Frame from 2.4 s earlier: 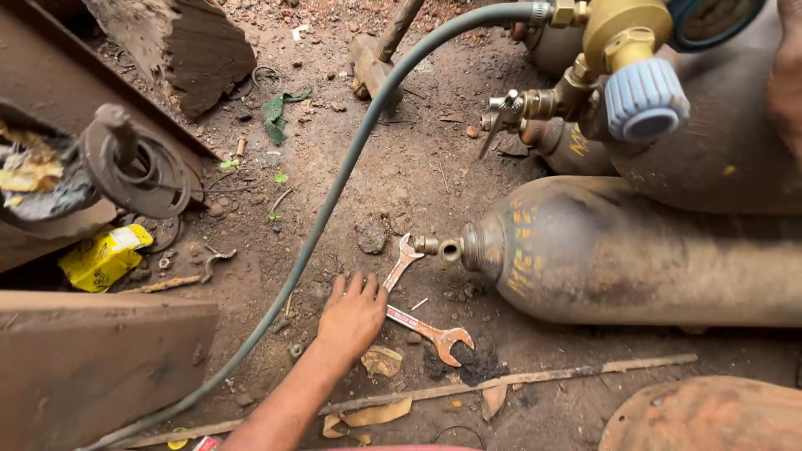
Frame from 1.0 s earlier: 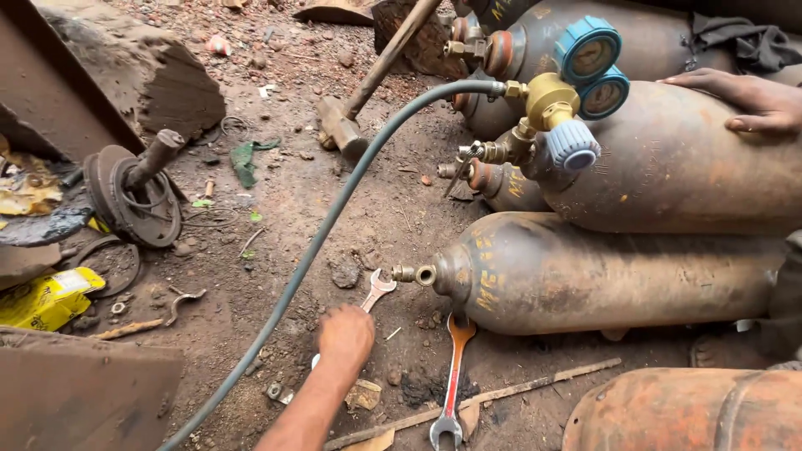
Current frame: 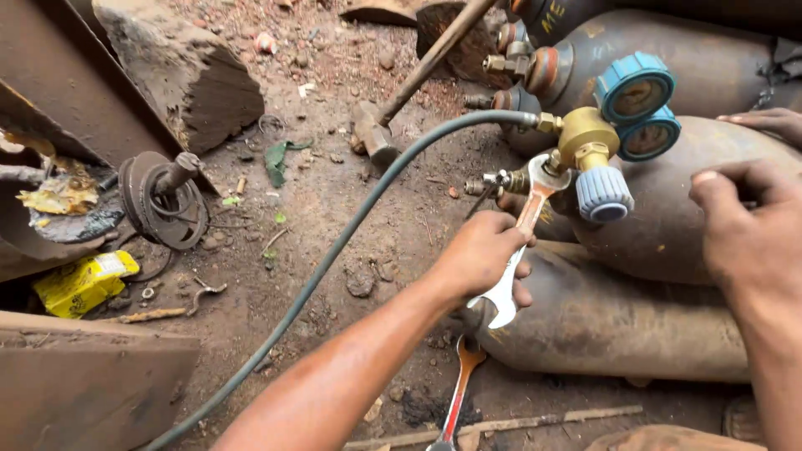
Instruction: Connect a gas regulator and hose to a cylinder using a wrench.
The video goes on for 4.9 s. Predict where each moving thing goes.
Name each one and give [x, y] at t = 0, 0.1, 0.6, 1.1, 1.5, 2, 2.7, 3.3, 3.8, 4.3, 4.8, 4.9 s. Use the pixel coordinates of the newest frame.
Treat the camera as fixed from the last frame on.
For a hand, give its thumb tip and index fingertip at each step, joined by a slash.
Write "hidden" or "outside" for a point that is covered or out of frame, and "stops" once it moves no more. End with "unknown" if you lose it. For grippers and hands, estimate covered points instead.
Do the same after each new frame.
silver open-end wrench with worn orange paint: [521, 241] [526, 241] [556, 233] [570, 227] [578, 223] [570, 234] [568, 233] [592, 226] [593, 242] [728, 212] [711, 160] [748, 183]
left hand: [524, 236]/[529, 245] [533, 235]/[539, 247] [570, 218]/[575, 228] [573, 216]/[579, 232] [578, 217]/[585, 233] [534, 188]/[569, 252] [554, 218]/[587, 256] [562, 232]/[614, 268] [611, 242]/[622, 291] [787, 231]/[756, 255] [557, 201]/[549, 179] [550, 196]/[543, 187]
right hand: [694, 184]/[690, 189] [698, 184]/[693, 192] [608, 310]/[572, 298] [582, 305]/[575, 294] [591, 307]/[582, 305] [572, 302]/[568, 320] [583, 309]/[570, 323] [609, 310]/[602, 329] [619, 330]/[606, 341] [801, 244]/[784, 248] [763, 134]/[751, 141] outside/[798, 175]

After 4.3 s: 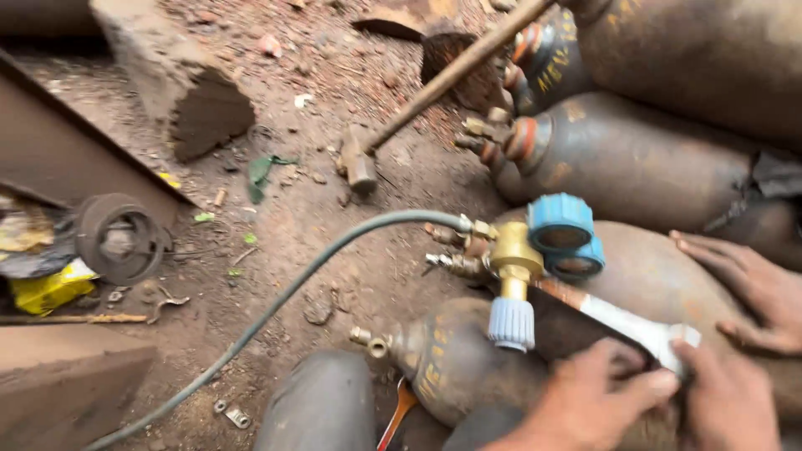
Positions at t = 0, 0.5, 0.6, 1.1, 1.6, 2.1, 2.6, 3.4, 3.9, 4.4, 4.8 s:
silver open-end wrench with worn orange paint: [608, 314] [617, 257] [639, 280] [422, 380] [345, 350] stops
brass gas regulator with blue gauges and hose: [518, 251] [518, 251] [518, 251] [480, 251] [451, 257] [440, 234] [506, 275] [534, 295] [543, 295] [549, 296] [563, 297]
left hand: [632, 352]/[621, 355] [475, 272]/[474, 248] [476, 260]/[475, 247] [488, 237]/[481, 215] [478, 231]/[473, 217] [481, 226]/[469, 226] [486, 233]/[479, 221] [488, 237]/[482, 226] [489, 235]/[489, 222] [498, 236]/[484, 216] [497, 237]/[485, 217]
right hand: [684, 338]/[674, 336] [662, 245]/[659, 244] [702, 285]/[687, 284] [455, 379]/[453, 381] [498, 239]/[492, 248] [507, 241]/[490, 254] [532, 251]/[503, 258] [548, 259]/[517, 265] [550, 260]/[519, 265] [554, 260]/[523, 265] [556, 260]/[525, 265]

